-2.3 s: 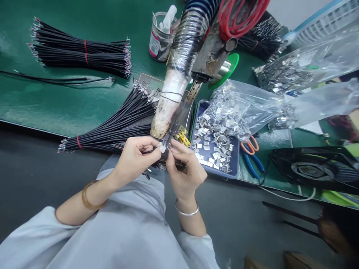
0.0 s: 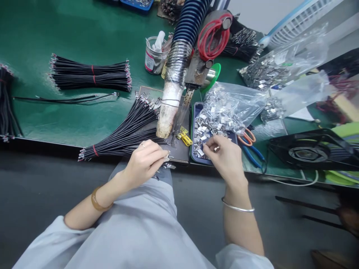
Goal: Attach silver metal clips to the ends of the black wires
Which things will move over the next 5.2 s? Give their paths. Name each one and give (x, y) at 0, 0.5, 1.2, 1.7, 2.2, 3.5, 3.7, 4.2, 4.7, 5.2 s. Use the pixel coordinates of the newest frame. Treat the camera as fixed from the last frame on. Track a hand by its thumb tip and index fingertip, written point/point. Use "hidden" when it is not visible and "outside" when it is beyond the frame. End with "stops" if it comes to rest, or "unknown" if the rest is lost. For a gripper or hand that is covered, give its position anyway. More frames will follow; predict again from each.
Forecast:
black wires with stripped ends: (160, 159) (154, 156) (157, 157) (156, 159) (156, 153) (156, 149) stops
left hand: (164, 154)/(169, 157) (168, 155)/(166, 157) (169, 155)/(169, 158) (166, 155)/(167, 162) (169, 155)/(168, 159) (168, 147)/(172, 153) stops
right hand: (206, 146)/(210, 150) (174, 153)/(171, 155) (174, 155)/(170, 156) (171, 156)/(169, 157) (180, 157)/(177, 158) (174, 151)/(174, 155) stops

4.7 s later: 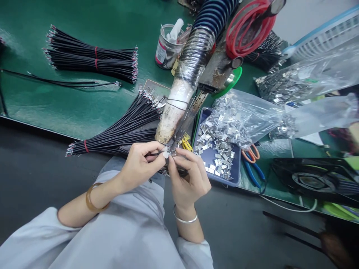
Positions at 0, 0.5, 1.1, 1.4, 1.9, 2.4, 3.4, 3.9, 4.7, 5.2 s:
black wires with stripped ends: (153, 155) (153, 154) (155, 162) (151, 159) (153, 156) (153, 155) (142, 157) (146, 157) (152, 158) (152, 161)
silver metal clip: (172, 152) (172, 152) (170, 162) (168, 159) (171, 153) (170, 152) hidden hidden hidden hidden
left hand: (166, 155)/(169, 160) (166, 154)/(170, 159) (163, 162)/(165, 168) (163, 157)/(166, 166) (162, 152)/(165, 160) (163, 149)/(167, 157) (155, 151)/(157, 156) (158, 154)/(159, 158) (164, 159)/(162, 165) (164, 162)/(162, 168)
right hand: (171, 156)/(171, 161) (171, 157)/(171, 162) (175, 157)/(175, 162) (187, 165)/(188, 163) (172, 157)/(170, 161) (171, 157)/(171, 160) (194, 155)/(198, 158) (207, 152)/(212, 159) (169, 161)/(166, 162) (170, 163)/(167, 164)

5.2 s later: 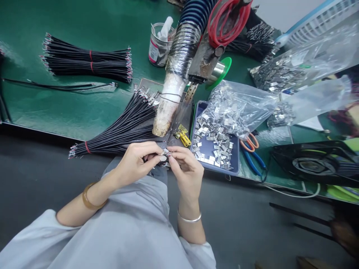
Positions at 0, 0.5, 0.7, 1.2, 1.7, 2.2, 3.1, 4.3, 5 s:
black wires with stripped ends: (151, 155) (153, 157) (150, 152) (151, 149) (151, 148) (151, 146) (152, 147) (154, 154) (152, 153)
silver metal clip: (166, 152) (167, 150) (170, 148) (171, 148) (168, 148) (170, 145) (170, 145) (172, 159) (170, 150)
left hand: (163, 155)/(161, 162) (162, 156)/(162, 163) (164, 154)/(164, 159) (164, 153)/(166, 156) (163, 150)/(165, 155) (164, 146)/(166, 152) (164, 146)/(169, 150) (162, 156)/(164, 160) (161, 152)/(163, 160)
right hand: (169, 156)/(166, 157) (168, 157)/(164, 158) (173, 155)/(170, 154) (177, 157)/(174, 157) (167, 159)/(167, 161) (173, 153)/(174, 156) (170, 151)/(169, 154) (175, 158)/(172, 161) (174, 154)/(172, 155)

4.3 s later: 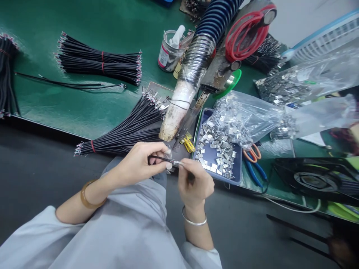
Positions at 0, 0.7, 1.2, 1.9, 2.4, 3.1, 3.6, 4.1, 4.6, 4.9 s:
black wires with stripped ends: (159, 158) (157, 157) (158, 154) (161, 159) (163, 141) (161, 163) (154, 164) (110, 162) (88, 162) (88, 159)
silver metal clip: (177, 164) (175, 155) (174, 151) (176, 158) hidden hidden hidden hidden hidden hidden
left hand: (167, 161)/(169, 165) (166, 156)/(167, 164) (167, 151)/(173, 156) (167, 158)/(170, 165) (161, 145)/(161, 152) (169, 160)/(170, 163) (163, 166)/(167, 168) (93, 163)/(94, 164) (84, 164)/(88, 163) (81, 160)/(89, 160)
right hand: (180, 163)/(177, 167) (179, 159)/(178, 161) (173, 153)/(173, 156) (194, 162)/(193, 163) (208, 145)/(214, 155) (206, 151)/(212, 160) (193, 153)/(195, 157) (137, 175)/(129, 169) (92, 161)/(86, 158) (88, 156)/(88, 157)

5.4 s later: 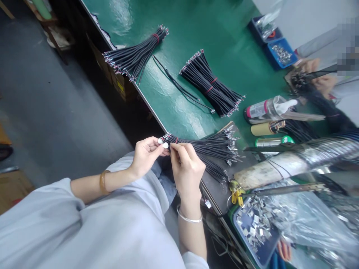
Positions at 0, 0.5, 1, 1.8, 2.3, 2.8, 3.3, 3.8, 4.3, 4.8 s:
black wires with stripped ends: (170, 148) (171, 147) (170, 146) (171, 146) (170, 147) (216, 190) (221, 183) stops
left hand: (175, 144)/(164, 146) (177, 144)/(165, 146) (176, 142)/(164, 146) (177, 142)/(165, 145) (175, 143)/(164, 146) (227, 195)/(227, 201) (231, 198)/(226, 198) (234, 200)/(227, 197) (228, 196)/(223, 197) (235, 201)/(226, 203)
right hand: (173, 147)/(168, 144) (172, 147)/(167, 144) (173, 148)/(166, 144) (172, 148)/(166, 145) (172, 151)/(166, 146) (233, 210)/(242, 206) (294, 268)/(283, 253) (256, 210)/(253, 217) (250, 213)/(253, 222) (278, 230)/(276, 242)

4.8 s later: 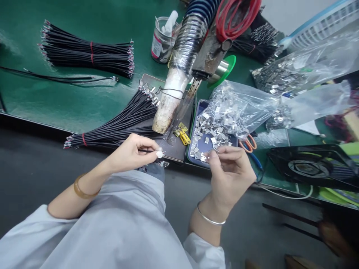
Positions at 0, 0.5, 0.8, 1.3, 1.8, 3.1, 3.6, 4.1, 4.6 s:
black wires with stripped ends: (146, 150) (149, 152) (147, 149) (147, 146) (148, 145) stops
silver metal clip: (206, 155) (204, 150) (172, 149) (166, 146) (171, 143) stops
left hand: (163, 155)/(161, 160) (161, 151)/(159, 157) (163, 153)/(160, 156) (162, 148)/(163, 154) (163, 146)/(164, 152) (165, 146)/(168, 150) (165, 146)/(166, 151) stops
right hand: (209, 148)/(213, 159) (206, 148)/(209, 156) (173, 156)/(170, 156) (169, 153)/(167, 156) (166, 154)/(164, 158) (169, 147)/(168, 149) (169, 147)/(168, 151) (168, 145)/(168, 149) (168, 149)/(168, 156)

